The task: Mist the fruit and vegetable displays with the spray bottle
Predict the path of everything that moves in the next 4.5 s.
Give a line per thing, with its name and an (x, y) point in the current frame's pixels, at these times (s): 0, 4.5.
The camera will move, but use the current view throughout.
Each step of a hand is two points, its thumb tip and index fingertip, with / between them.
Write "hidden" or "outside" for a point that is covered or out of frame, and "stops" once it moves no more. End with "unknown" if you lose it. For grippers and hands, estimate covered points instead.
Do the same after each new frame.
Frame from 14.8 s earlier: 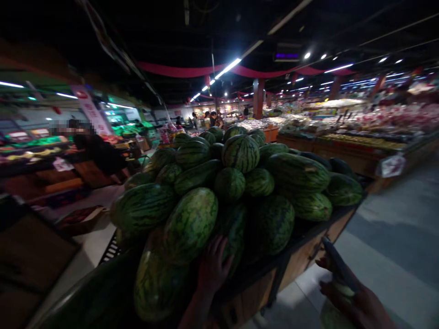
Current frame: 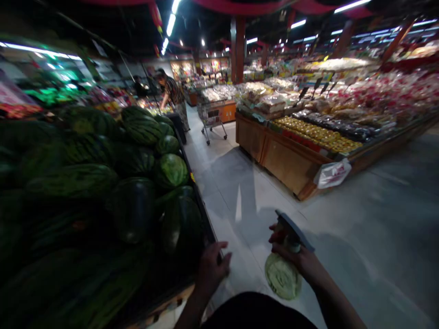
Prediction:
clear green spray bottle with gray trigger: (286, 261) (172, 143)
left hand: (229, 254)/(229, 246) (188, 158)/(180, 163)
right hand: (271, 242)/(270, 231) (159, 140)/(158, 143)

